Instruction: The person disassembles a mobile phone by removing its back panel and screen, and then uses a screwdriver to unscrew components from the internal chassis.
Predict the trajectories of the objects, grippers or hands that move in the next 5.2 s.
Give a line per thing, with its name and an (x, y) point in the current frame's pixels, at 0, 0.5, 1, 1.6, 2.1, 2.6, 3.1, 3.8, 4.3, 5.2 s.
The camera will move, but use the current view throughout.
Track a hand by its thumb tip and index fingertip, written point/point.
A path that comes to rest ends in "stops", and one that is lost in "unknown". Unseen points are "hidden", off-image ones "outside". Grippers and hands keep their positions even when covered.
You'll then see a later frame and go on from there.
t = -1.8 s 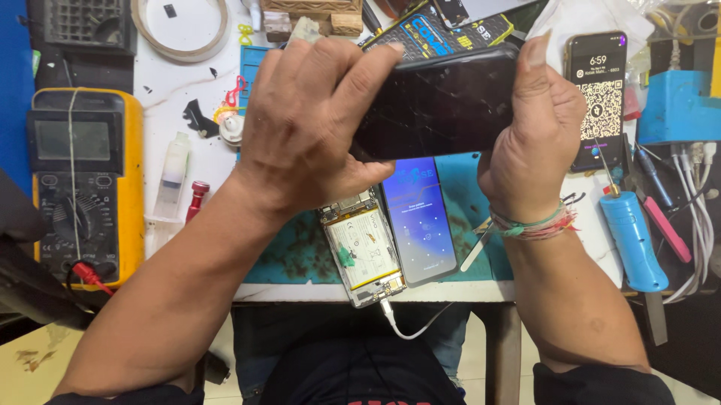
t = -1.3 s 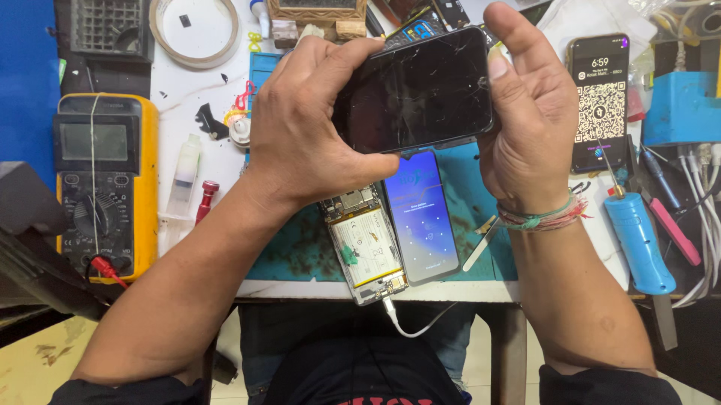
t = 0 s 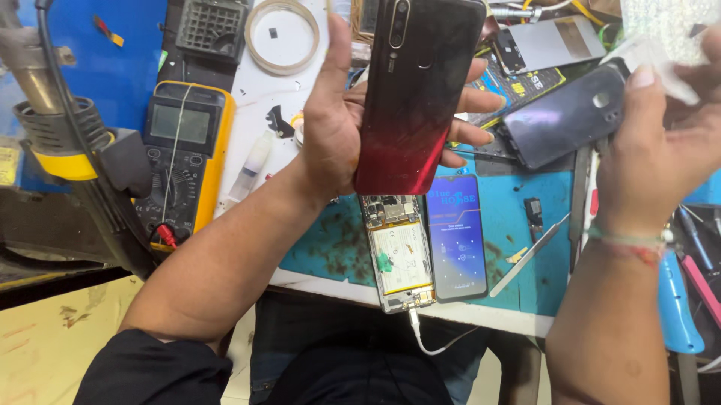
red smartphone body: (415, 90) (428, 92) (408, 115) (406, 119) (391, 136) (404, 150) (414, 149) (426, 158) stops
cracked screen panel with silver backing: hidden (428, 92) (408, 115) (406, 119) (391, 136) (404, 150) (414, 149) (426, 158) stops
dark phone case: (561, 118) (580, 168) stops
off-white charging cable bunch: hidden hidden hidden hidden hidden hidden hidden (583, 387) (583, 387) (572, 349)
left hand: (324, 24)/(473, 62) (366, 35)/(434, 32) (329, 27)/(456, 73) (320, 34)/(457, 99) (293, 76)/(421, 134) (317, 96)/(423, 147) (339, 102)/(436, 137) (353, 98)/(449, 138) (360, 91)/(461, 133) (358, 90)/(455, 138)
right hand: (638, 94)/(675, 62) (456, 167)/(459, 138) (449, 188)/(432, 158) (448, 188)/(431, 163) (496, 230)/(502, 205) outside (501, 330)/(502, 319) (510, 340)/(512, 334) outside (574, 361)/(586, 343)

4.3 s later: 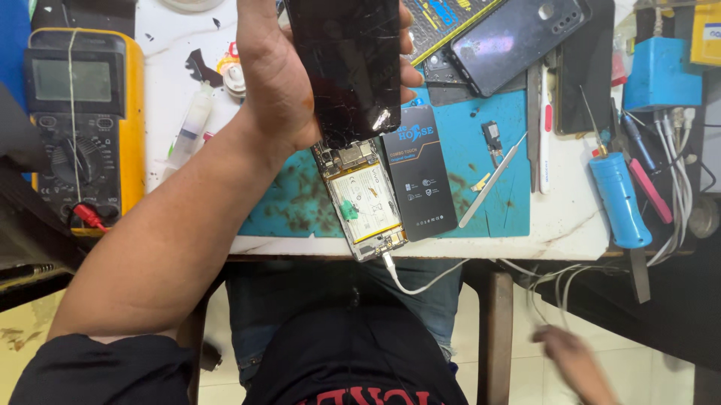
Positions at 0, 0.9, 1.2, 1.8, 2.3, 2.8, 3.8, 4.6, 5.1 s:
red smartphone body: (349, 51) (345, 49) (345, 51) (354, 61) (351, 59) (344, 49) (333, 44) stops
cracked screen panel with silver backing: (349, 51) (345, 49) (345, 51) (354, 61) (351, 59) (344, 49) (333, 44) stops
off-white charging cable bunch: (552, 281) (537, 248) (534, 246) (535, 252) (487, 257) (478, 245) (473, 260) (483, 262) (489, 257)
left hand: outside/(389, 19) outside/(383, 26) outside/(382, 28) outside/(384, 35) outside/(389, 30) outside/(385, 0) outside outside outside
right hand: (569, 315)/(556, 309) (540, 260)/(550, 241) (535, 256)/(547, 241) (537, 257)/(555, 244) (458, 258)/(459, 245) (459, 263)/(455, 239) (404, 166)/(390, 153) (402, 154)/(411, 136) (381, 163)/(399, 138)

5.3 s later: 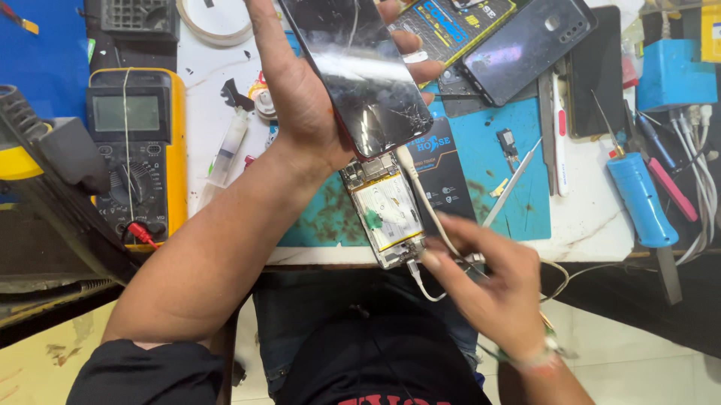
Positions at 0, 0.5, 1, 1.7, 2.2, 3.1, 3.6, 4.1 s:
red smartphone body: (355, 65) (371, 71) (379, 81) (382, 85) (386, 87) (388, 86) (394, 84) (405, 118)
cracked screen panel with silver backing: (355, 65) (371, 71) (379, 81) (382, 85) (386, 87) (388, 86) (394, 84) (413, 119)
off-white charging cable bunch: (456, 247) (456, 278) (471, 292) (486, 302) (483, 306) (485, 306) (414, 283) (414, 283)
left hand: (241, 0)/(385, 12) outside/(399, 18) outside/(409, 25) outside/(410, 25) outside/(421, 25) outside/(432, 46) outside/(443, 47) (361, 11)/(448, 97)
right hand: (429, 256)/(438, 217) (449, 316)/(467, 289) (455, 326)/(464, 279) (511, 232)/(511, 236) (517, 214)/(511, 226) (490, 229)/(499, 240) (485, 167)/(502, 120) (474, 58)/(470, 55)

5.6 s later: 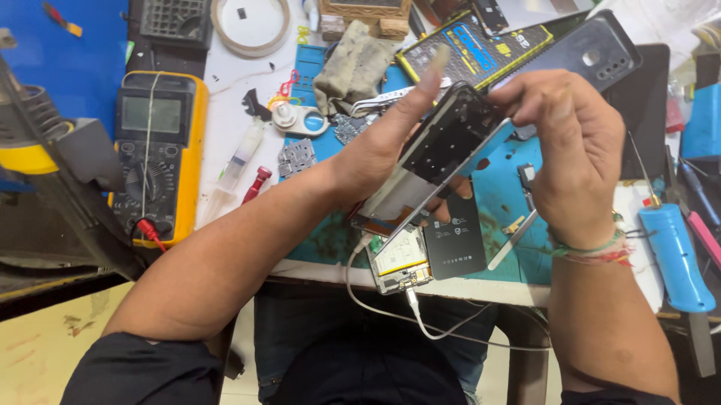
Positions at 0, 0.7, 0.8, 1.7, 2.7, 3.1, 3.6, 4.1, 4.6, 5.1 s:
red smartphone body: (422, 160) (420, 136) (413, 134) (407, 110) (403, 102) (403, 102) (402, 100) (392, 83) (369, 69) (358, 74)
cracked screen panel with silver backing: (448, 180) (497, 176) (498, 172) (478, 128) (665, 58) (639, 44) (624, 33) (599, 44) stops
off-white charging cable bunch: (417, 323) (417, 323) (417, 323) (417, 323) (417, 323) (417, 323) (417, 323) (417, 323) (378, 279) (372, 287)
left hand: (419, 72)/(490, 124) (418, 45)/(480, 72) (403, 40)/(464, 70) (379, 16)/(454, 36) outside/(446, 30) outside/(452, 42) outside/(455, 32) (270, 7)/(436, 23) (256, 13)/(405, 9) (241, 13)/(391, 6)
right hand: (562, 96)/(520, 124) (632, 87)/(543, 110) (635, 86)/(543, 108) (527, 84)/(524, 54) (718, 16)/outside (686, 31)/outside (669, 27)/outside (566, 90)/(554, 111) (395, 183)/(409, 173) (401, 180)/(422, 181)

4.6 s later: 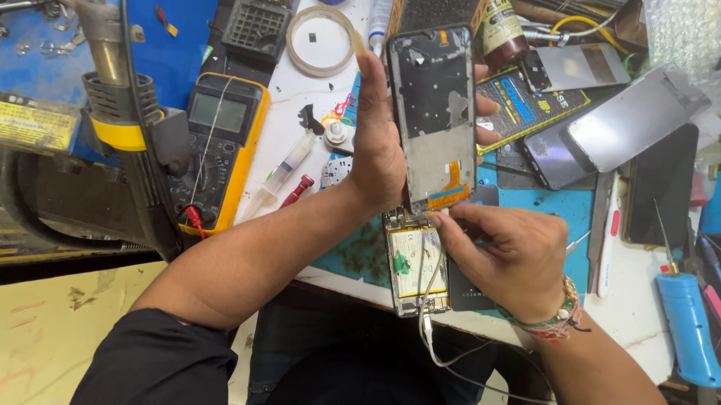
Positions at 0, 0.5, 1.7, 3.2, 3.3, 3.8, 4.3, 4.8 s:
red smartphone body: (435, 119) (426, 122) (422, 121) (458, 163) (461, 171) (461, 179) (458, 176) (359, 258)
off-white charging cable bunch: (428, 304) (422, 308) (418, 372) stops
opened phone with exposed white battery: (417, 261) (417, 261) (412, 259) (429, 269) (429, 269) (429, 269) (468, 276) (475, 242)
replacement display with Blue Horse film: (467, 287) (467, 287) (467, 287) (467, 287) (467, 287) (467, 287) (522, 247) (514, 216)
left hand: (354, 60)/(473, 75) (343, 59)/(464, 72) (357, 53)/(449, 65) (421, 89)/(503, 119) (433, 102)/(510, 134) (432, 84)/(509, 144) (482, 147)/(496, 148) (374, 229)/(383, 206)
right hand: (437, 220)/(451, 213) (442, 219)/(461, 223) (382, 327)/(392, 302) (443, 252)/(439, 242) (449, 255)/(450, 255) (516, 234)/(538, 226) (449, 289)/(489, 259) (485, 282)/(516, 266)

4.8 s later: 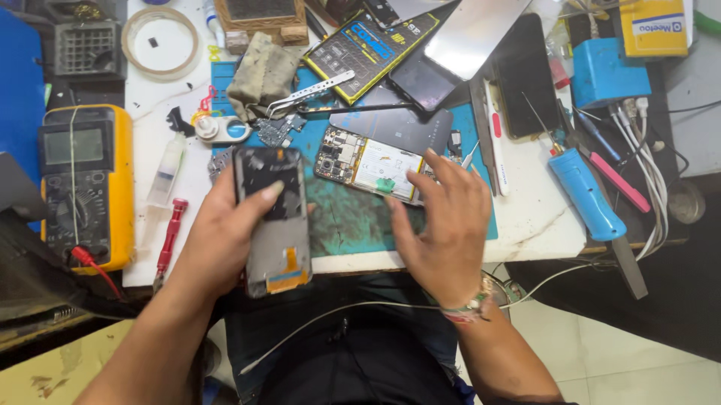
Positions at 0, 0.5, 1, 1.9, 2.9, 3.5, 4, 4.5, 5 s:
red smartphone body: (273, 222) (284, 247) (264, 250) (282, 250) (281, 250) (280, 241) stops
pink pry tool: (618, 181) (598, 162) hidden hidden hidden (365, 251) (365, 237) (364, 224) (363, 210)
left hand: (275, 188)/(281, 164) (283, 234)/(257, 209) (280, 331)/(229, 241) (309, 326)/(243, 247) (306, 321)/(244, 243) (304, 319)/(224, 236) (310, 319)/(214, 235) (310, 317)/(218, 235) (309, 317)/(222, 235)
right hand: (400, 201)/(418, 175) (608, 171)/(612, 155) unknown

